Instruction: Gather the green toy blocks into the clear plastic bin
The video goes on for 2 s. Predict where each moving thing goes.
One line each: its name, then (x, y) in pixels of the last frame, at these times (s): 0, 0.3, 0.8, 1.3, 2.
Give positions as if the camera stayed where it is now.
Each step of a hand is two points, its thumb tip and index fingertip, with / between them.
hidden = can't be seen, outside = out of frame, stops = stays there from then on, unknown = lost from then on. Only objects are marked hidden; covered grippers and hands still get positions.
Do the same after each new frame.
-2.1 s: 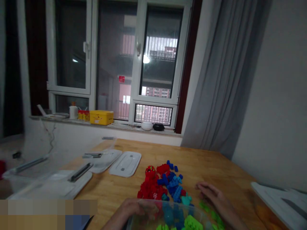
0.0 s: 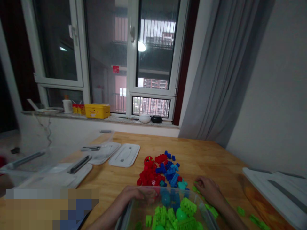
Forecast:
small lime green block: hidden hidden (198, 183) (193, 174) (187, 198)
left hand: (148, 191)/(154, 193) (148, 189)/(154, 193) (142, 198)/(152, 193) stops

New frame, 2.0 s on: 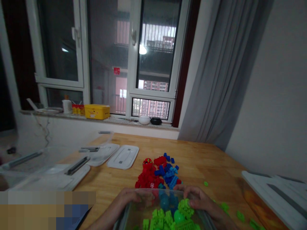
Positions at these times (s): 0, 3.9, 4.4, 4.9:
right hand: (191, 205)/(185, 198) (192, 181)/(191, 179) (195, 187)/(196, 190) (197, 194)/(195, 192)

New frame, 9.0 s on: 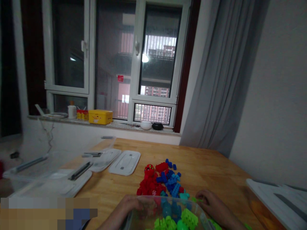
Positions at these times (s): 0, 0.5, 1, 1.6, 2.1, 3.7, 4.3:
small lime green block: hidden (197, 190) (190, 189) (193, 207) hidden hidden hidden
right hand: (200, 201)/(196, 199) (198, 191)/(194, 187) (193, 189)/(189, 189) (197, 210)/(193, 206) (194, 195)/(190, 196) (195, 199)/(194, 201) (195, 186)/(193, 184)

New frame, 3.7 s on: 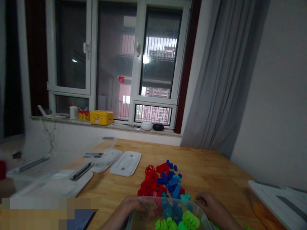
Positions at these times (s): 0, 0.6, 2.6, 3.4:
right hand: (196, 201)/(195, 203) (197, 187)/(194, 185) (210, 213)/(209, 209) (206, 201)/(204, 200)

